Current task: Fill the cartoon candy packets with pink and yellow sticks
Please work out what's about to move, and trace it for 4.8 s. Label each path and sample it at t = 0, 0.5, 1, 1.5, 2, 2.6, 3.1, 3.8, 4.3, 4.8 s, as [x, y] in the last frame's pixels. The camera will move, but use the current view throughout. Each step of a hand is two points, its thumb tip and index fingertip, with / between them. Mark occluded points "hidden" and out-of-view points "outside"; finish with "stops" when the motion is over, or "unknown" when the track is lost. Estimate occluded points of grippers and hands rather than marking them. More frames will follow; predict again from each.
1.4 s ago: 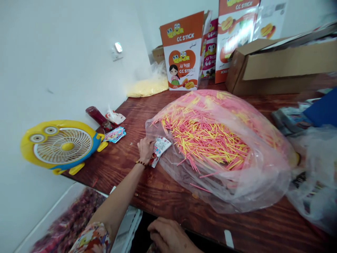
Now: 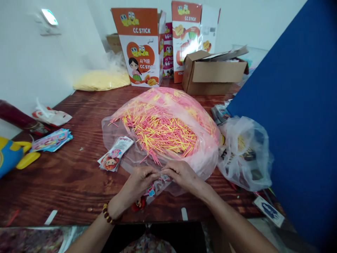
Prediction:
cartoon candy packet: [151, 192] [175, 182] [176, 186] [176, 184] [164, 181] [154, 189] [151, 188] [147, 190] [151, 183] [153, 181]
bunch of mostly pink candy sticks: hidden hidden hidden hidden [181, 142] [176, 148] [173, 151] [171, 149] [176, 148] [167, 150]
left hand: [159, 175]/[157, 182] [185, 169]/[185, 171] [186, 174]/[187, 175] [185, 173]/[185, 173] [169, 169]/[170, 172] [157, 177]/[158, 179] [153, 173]/[154, 176] [150, 173]/[150, 176] [153, 167]/[153, 170] [156, 164]/[159, 167]
right hand: [162, 171]/[166, 178] [195, 157]/[195, 160] [186, 154]/[185, 154] [188, 150]/[187, 152] [179, 142]/[182, 146] [171, 148]/[172, 148] [169, 153]/[168, 154] [168, 146]/[173, 151] [174, 144]/[172, 144] [166, 146]/[163, 147]

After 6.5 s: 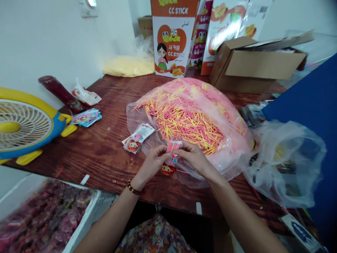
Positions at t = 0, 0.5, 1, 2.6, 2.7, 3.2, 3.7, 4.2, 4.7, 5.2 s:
cartoon candy packet: [171, 157] [160, 164] [154, 161] stops
bunch of mostly pink candy sticks: [173, 149] [163, 155] [156, 154] stops
left hand: [175, 153]/[175, 153] [166, 162]/[165, 158] [149, 156]/[147, 149] unknown
right hand: [174, 150]/[175, 150] [169, 152]/[173, 158] [175, 146]/[175, 149] [200, 151]/[200, 152] [201, 152]/[200, 152] [201, 153]/[199, 151] [202, 151]/[201, 150] [197, 145]/[200, 148] [198, 148]/[197, 147] [196, 142]/[201, 145]

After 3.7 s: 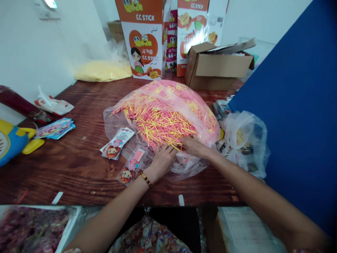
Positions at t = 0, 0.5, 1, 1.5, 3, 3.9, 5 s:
cartoon candy packet: [117, 143] [117, 143] [117, 143] [117, 143] [117, 143] [115, 143] [147, 176]
bunch of pink and yellow candy sticks: hidden [176, 137] [177, 141] [176, 138] hidden [169, 155] [162, 151]
left hand: [174, 158]/[177, 154] [171, 142]/[173, 138] [169, 138]/[169, 142] [158, 140]/[160, 137] [123, 139]/[118, 135] [113, 132]/[112, 133] [158, 161]/[155, 165]
right hand: [180, 147]/[180, 146] [172, 141]/[176, 143] [172, 144]/[173, 143] [172, 139]/[178, 141] [150, 165]/[150, 167] [163, 152]/[161, 152] [161, 155]/[153, 148]

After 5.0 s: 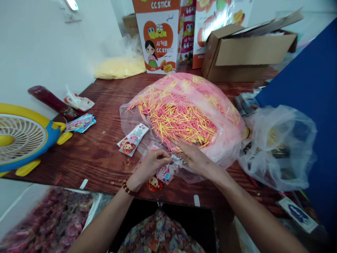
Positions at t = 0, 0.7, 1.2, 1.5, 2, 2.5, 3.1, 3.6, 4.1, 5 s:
cartoon candy packet: [163, 174] [168, 171] [169, 165] [169, 158] [154, 151] [143, 162] stops
cartoon candy packet: [133, 139] [133, 139] [133, 139] [133, 139] [133, 139] [133, 139] [133, 139] [138, 133] [135, 134] [121, 139]
bunch of pink and yellow candy sticks: [176, 148] [193, 138] [183, 148] [178, 152] [166, 144] [150, 154] stops
left hand: [173, 159]/[170, 163] [174, 157]/[175, 163] [175, 151]/[177, 153] [177, 147]/[178, 146] [159, 141]/[162, 140] [141, 148]/[142, 143] [136, 135]/[133, 133] [136, 134]/[133, 132] [134, 134]/[131, 130] unknown
right hand: [177, 152]/[168, 145] [194, 132]/[192, 131] [181, 141]/[176, 135] [182, 146]/[176, 136] [173, 139]/[173, 143] [164, 147]/[163, 150] [212, 137]/[212, 140] [207, 137]/[208, 138] [208, 137]/[206, 139] [197, 131]/[195, 135]

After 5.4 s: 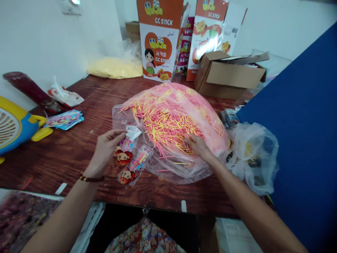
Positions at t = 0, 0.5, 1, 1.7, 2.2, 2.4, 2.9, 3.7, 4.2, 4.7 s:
cartoon candy packet: [126, 146] [150, 166] [152, 169] [152, 171] [162, 174] [161, 171] [161, 176] [166, 173] [166, 169] [168, 160]
bunch of pink and yellow candy sticks: [187, 139] [185, 144] [182, 139] [184, 145] [184, 142] [177, 146] [173, 152] [193, 139] [180, 149] [173, 152]
left hand: [128, 135]/[127, 133] [148, 153]/[147, 151] [152, 156]/[149, 155] [153, 158]/[151, 158] [167, 159]/[163, 162] [168, 158]/[164, 162] [170, 162]/[166, 167] [172, 160]/[170, 167] [171, 155]/[173, 158] [171, 149]/[172, 148]
right hand: [184, 139]/[186, 144] [179, 146]/[179, 146] [180, 141]/[182, 146] [179, 147]/[179, 148] [182, 142]/[180, 142] [176, 149]/[178, 153] [175, 155]/[168, 153] [194, 134]/[192, 133] [179, 143]/[173, 141] [180, 148]/[176, 140]

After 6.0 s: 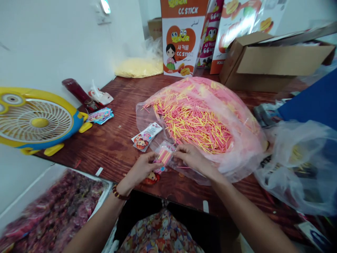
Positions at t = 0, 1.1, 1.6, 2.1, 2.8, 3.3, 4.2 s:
cartoon candy packet: [147, 136] [147, 136] [154, 132] [152, 134] [148, 134] [172, 156] [177, 161]
bunch of mostly pink candy sticks: hidden hidden hidden hidden hidden [207, 139] [198, 143]
left hand: [165, 164]/[164, 161] [151, 132]/[147, 128] [150, 131]/[148, 127] [147, 128]/[147, 129] [145, 126]/[145, 125] [166, 143]/[164, 141] [174, 150]/[170, 151]
right hand: [173, 153]/[176, 159] [229, 139]/[226, 141] [225, 138]/[223, 139] [224, 138]/[222, 141] [224, 137]/[225, 140] [202, 137]/[200, 144] [195, 144]/[194, 146]

